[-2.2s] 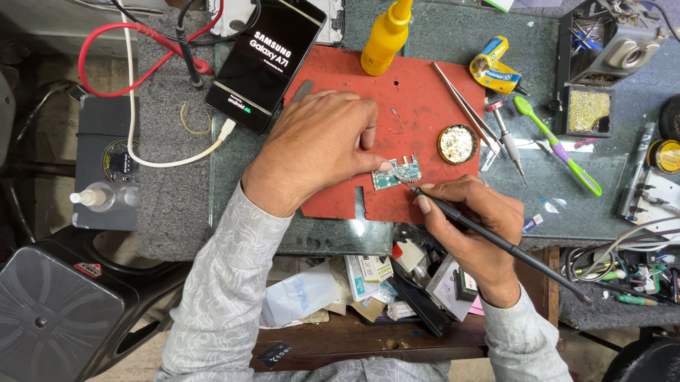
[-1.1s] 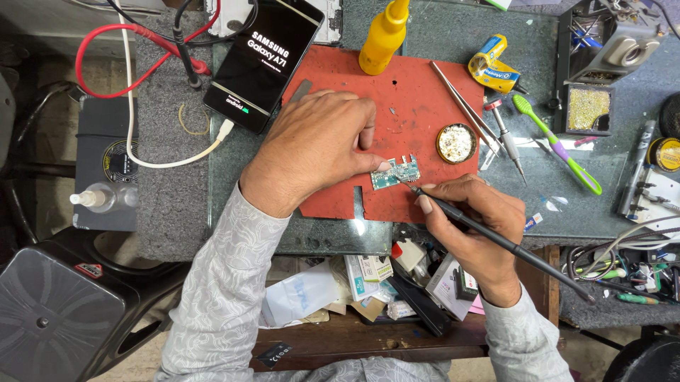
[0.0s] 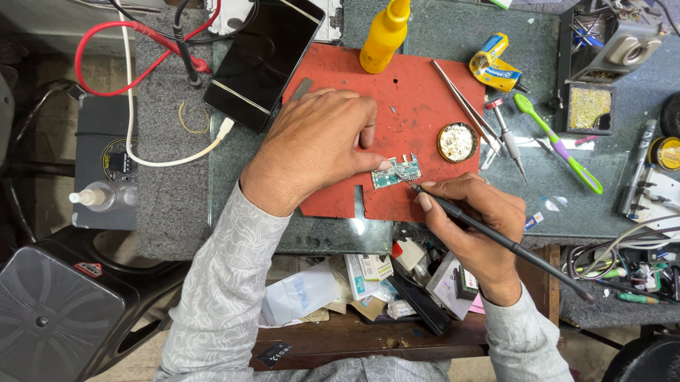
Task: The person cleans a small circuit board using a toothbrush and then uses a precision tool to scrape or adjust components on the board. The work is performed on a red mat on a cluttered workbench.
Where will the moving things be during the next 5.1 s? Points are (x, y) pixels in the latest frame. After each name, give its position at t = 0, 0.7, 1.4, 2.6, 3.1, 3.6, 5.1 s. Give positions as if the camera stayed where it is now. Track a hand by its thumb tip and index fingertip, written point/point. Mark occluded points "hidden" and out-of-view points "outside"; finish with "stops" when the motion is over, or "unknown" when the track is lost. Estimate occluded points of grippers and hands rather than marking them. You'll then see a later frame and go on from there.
black soldering iron: (494, 237) (494, 236) (493, 237) (507, 235) (525, 218) (514, 220) (491, 248)
right hand: (425, 199)/(432, 188) (424, 199)/(431, 189) (424, 200)/(431, 190) (445, 190)/(455, 190) (475, 164)/(483, 160) (468, 170)/(476, 160) (427, 203)/(438, 198)

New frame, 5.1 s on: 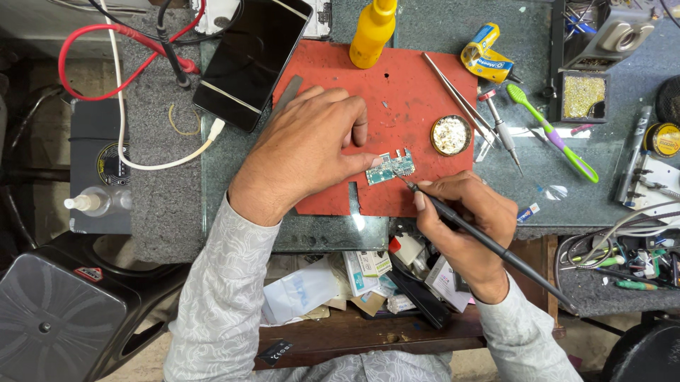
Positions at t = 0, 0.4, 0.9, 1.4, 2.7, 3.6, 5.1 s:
black soldering iron: (484, 241) (479, 240) (477, 240) (478, 240) (476, 242) (474, 243) (466, 248)
left hand: (373, 164)/(350, 139) (373, 165)/(349, 140) (373, 165)/(350, 139) (374, 166)/(349, 138) (373, 165)/(350, 139) (372, 166)/(349, 139) (385, 209)/(385, 152)

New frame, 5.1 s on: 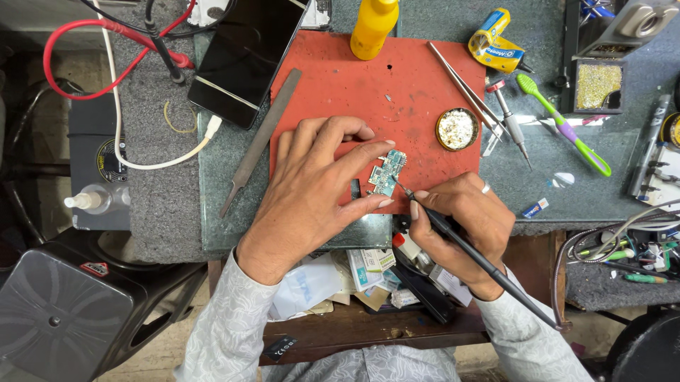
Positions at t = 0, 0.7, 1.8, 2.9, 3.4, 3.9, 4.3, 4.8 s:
black soldering iron: (473, 253) (469, 255) (472, 257) (498, 243) (524, 219) (521, 225) (480, 255) (474, 252)
right hand: (415, 201)/(426, 202) (412, 203)/(420, 202) (414, 203)/(423, 202) (451, 185)/(466, 187) (472, 159)/(482, 166) (467, 166)/(479, 174) (418, 201)/(433, 198) (414, 200)/(428, 197)

